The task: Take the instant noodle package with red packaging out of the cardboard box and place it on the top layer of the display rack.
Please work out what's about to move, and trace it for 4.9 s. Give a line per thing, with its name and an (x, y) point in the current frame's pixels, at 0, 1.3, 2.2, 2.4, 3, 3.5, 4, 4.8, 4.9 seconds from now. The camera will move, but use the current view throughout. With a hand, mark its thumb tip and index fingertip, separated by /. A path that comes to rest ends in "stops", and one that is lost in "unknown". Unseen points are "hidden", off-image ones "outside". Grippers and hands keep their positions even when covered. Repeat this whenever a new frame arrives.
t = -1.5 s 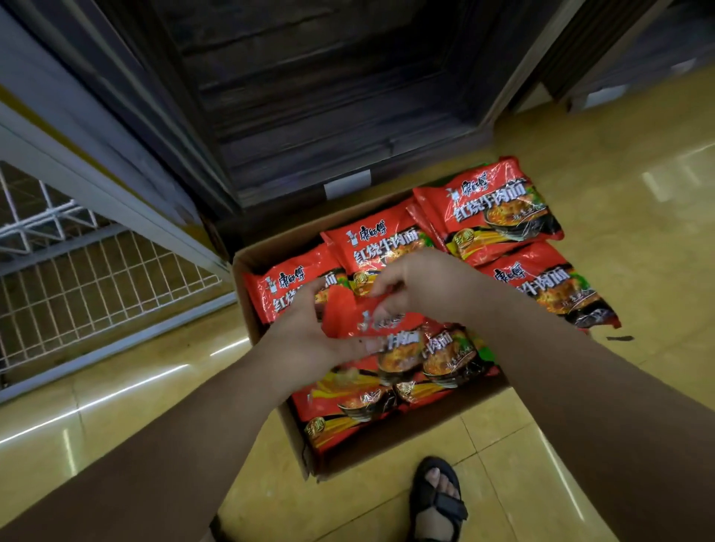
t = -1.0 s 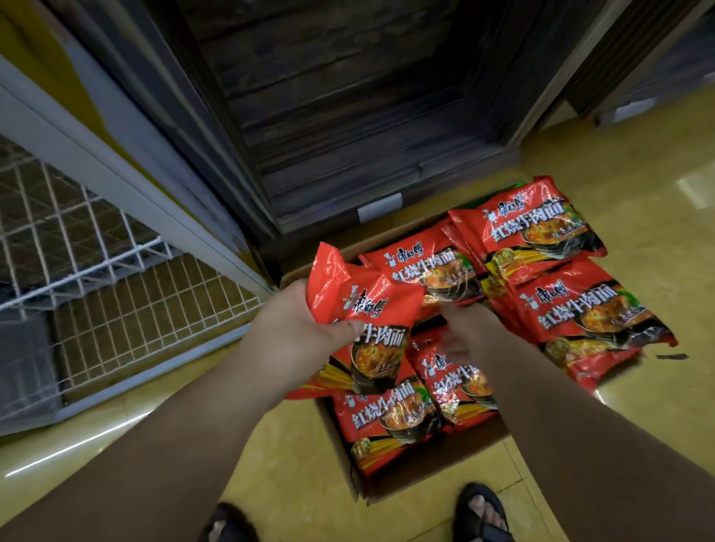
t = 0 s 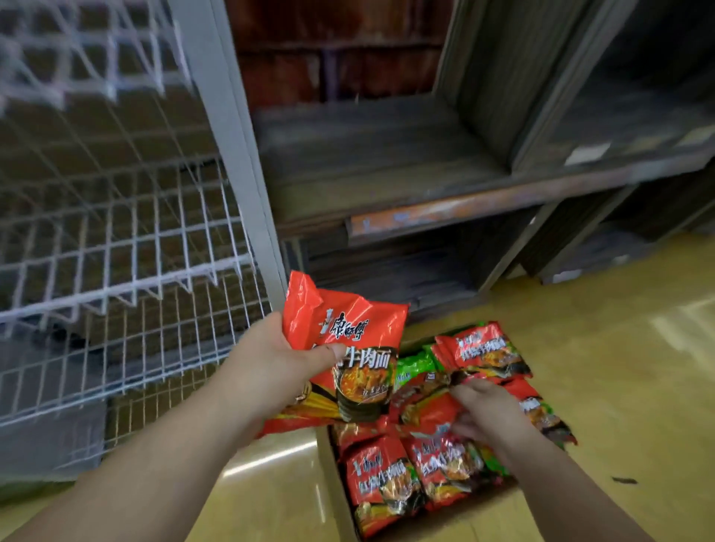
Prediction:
red noodle packet: (341, 358) hidden outside outside outside outside outside outside outside
red noodle packet: (430, 402) hidden outside outside outside outside outside outside outside

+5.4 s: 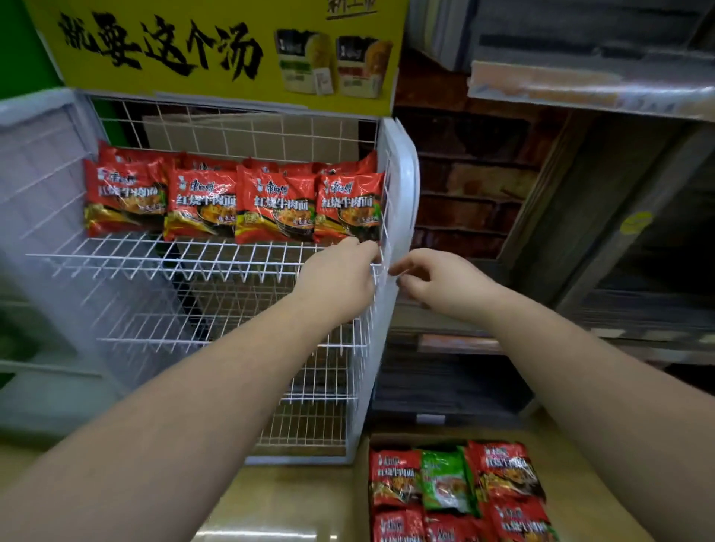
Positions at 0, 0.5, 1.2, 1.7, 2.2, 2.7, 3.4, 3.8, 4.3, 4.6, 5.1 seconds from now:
red noodle packet: (395, 477) (395, 477) (395, 477) (402, 481) (411, 480) (400, 475) (406, 480) (418, 489) (421, 485) (432, 450) (412, 329)
red noodle packet: (399, 526) (399, 526) (399, 526) (399, 526) (399, 526) (399, 526) (402, 527) (417, 509) hidden hidden hidden
left hand: (370, 265)/(378, 251) (432, 326)/(437, 315) (412, 459)/(414, 450) (400, 489)/(393, 465) (409, 482)/(381, 444) (399, 480)/(388, 465) (401, 475)/(394, 466) (410, 485)/(403, 472) (412, 481)/(404, 461) (420, 442)/(413, 427) (398, 330)/(372, 295)
right hand: (400, 275)/(388, 271) (466, 307)/(456, 300) (434, 470)/(431, 459) (401, 487)/(411, 486) (427, 476)/(424, 473) (426, 494)/(422, 494) (406, 509)/(408, 495) (436, 468)/(436, 465) (451, 462)/(437, 448) (444, 434)/(448, 411) (441, 313)/(448, 284)

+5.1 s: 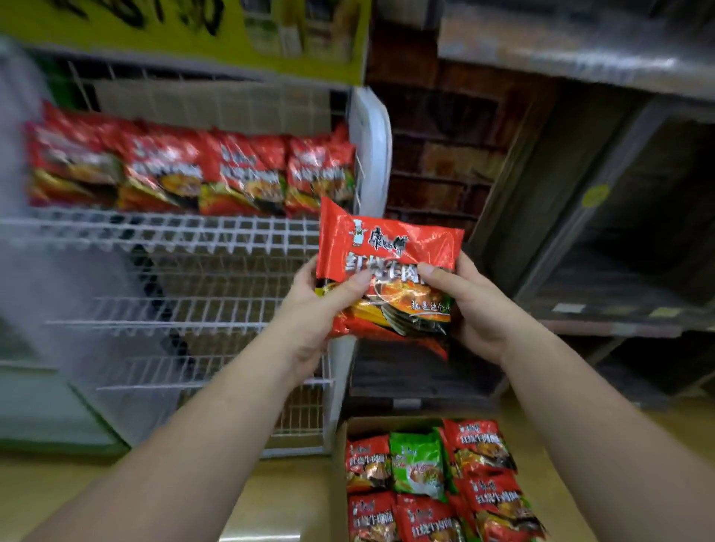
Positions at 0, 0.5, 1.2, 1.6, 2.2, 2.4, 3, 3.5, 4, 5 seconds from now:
red noodle packet: (388, 279) (234, 109) (29, 128) (17, 143) (16, 152) (19, 152) (17, 150) hidden hidden hidden
left hand: (374, 284)/(347, 258) (213, 139)/(209, 137) (33, 154)/(28, 149) (27, 170)/outside (38, 186)/(37, 152) (39, 183)/(40, 156) (213, 191)/(221, 173) (427, 311)/(427, 301) (403, 390)/(403, 388) (369, 458)/(361, 440)
right hand: (416, 271)/(423, 246) (283, 105)/(300, 145) (65, 153)/(110, 160) (55, 163)/(93, 161) (52, 175)/(93, 178) (63, 170)/(96, 173) (252, 177)/(256, 183) (466, 308)/(462, 314) (435, 390)/(430, 393) (370, 461)/(384, 461)

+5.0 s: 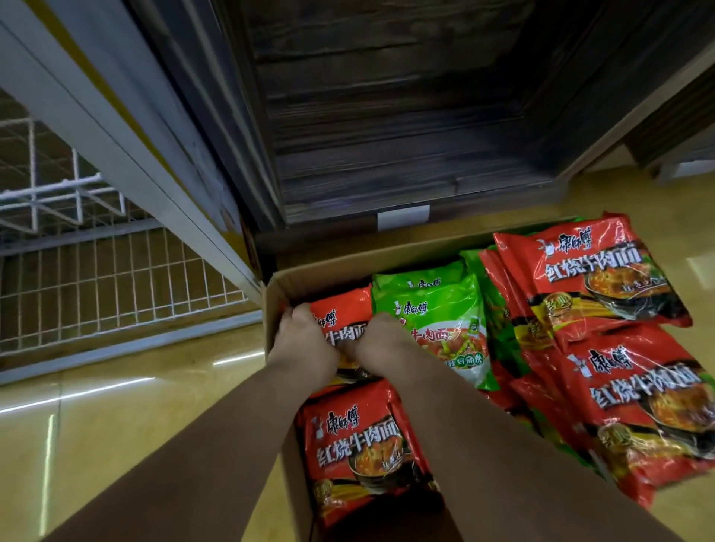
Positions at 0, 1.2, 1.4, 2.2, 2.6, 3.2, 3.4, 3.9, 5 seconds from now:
pair of red noodle packets: (338, 333) (359, 371) (376, 375) (378, 453) (390, 462) (418, 416) (565, 416) hidden hidden
left hand: (332, 341)/(313, 306) (324, 357)/(323, 316) (338, 355)/(336, 317) (396, 427)/(360, 408) (407, 480)/(375, 434) (426, 444)/(376, 335) unknown
right hand: (336, 343)/(368, 329) (350, 375)/(352, 358) (378, 377)/(379, 363) (393, 457)/(378, 420) (410, 466)/(406, 417) (441, 424)/(443, 338) (571, 404)/(526, 240) unknown

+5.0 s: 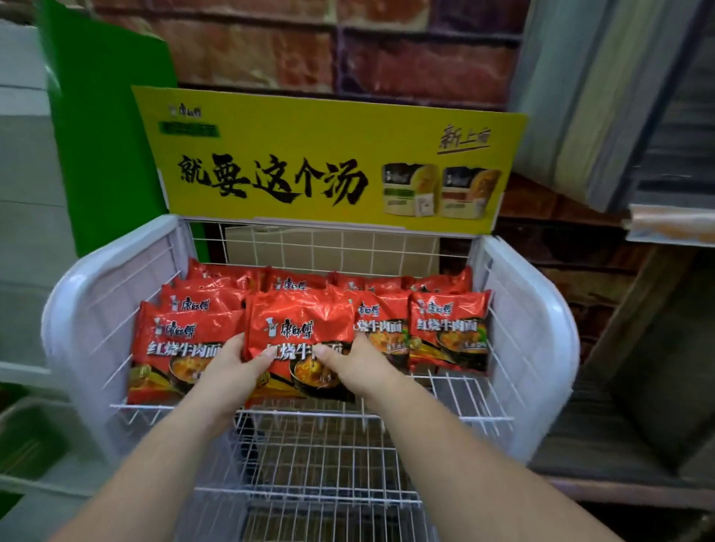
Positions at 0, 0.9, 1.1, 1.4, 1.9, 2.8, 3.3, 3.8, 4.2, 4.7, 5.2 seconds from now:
pair of red noodle packets: (299, 344) (296, 345) (297, 347) (294, 351) (289, 363) hidden hidden hidden hidden hidden (288, 365)
left hand: (279, 346)/(272, 338) (273, 351)/(246, 317) (272, 350)/(246, 313) (272, 355)/(260, 334) (262, 365)/(260, 331) outside outside outside outside outside outside
right hand: (314, 341)/(334, 331) (304, 347)/(322, 330) (313, 342)/(335, 328) (308, 343)/(321, 336) (305, 339)/(341, 324) outside outside outside outside outside outside

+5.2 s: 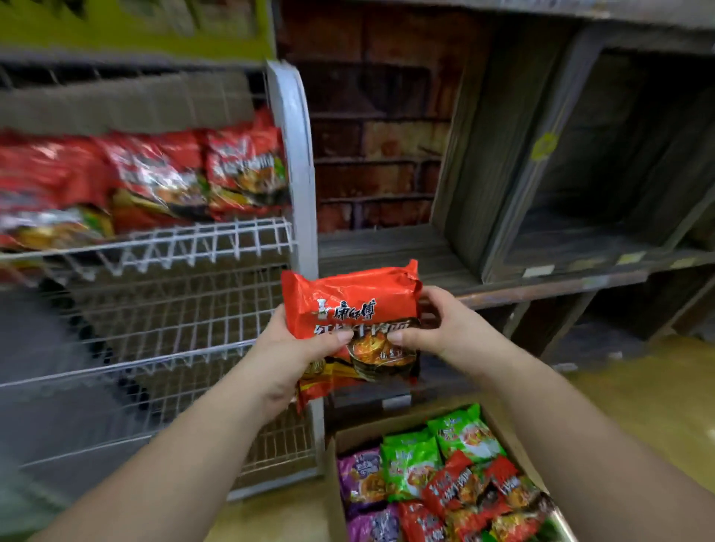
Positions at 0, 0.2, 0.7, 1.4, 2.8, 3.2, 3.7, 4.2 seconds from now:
stack of red noodle packets: (353, 330) (305, 253) (102, 98) (138, 172) (98, 171) (136, 167) hidden hidden
left hand: (357, 343)/(327, 302) (314, 265)/(280, 223) (110, 98)/(76, 110) (132, 185)/(77, 144) (146, 224)/(163, 172) (309, 237)/(318, 209) (395, 325)/(394, 318) (427, 446)/(421, 444)
right hand: (386, 338)/(400, 297) (358, 262)/(375, 208) (175, 108)/(196, 70) (186, 183)/(208, 177) (213, 167)/(232, 177) (378, 203)/(377, 213) (446, 346)/(449, 341) (466, 447)/(477, 457)

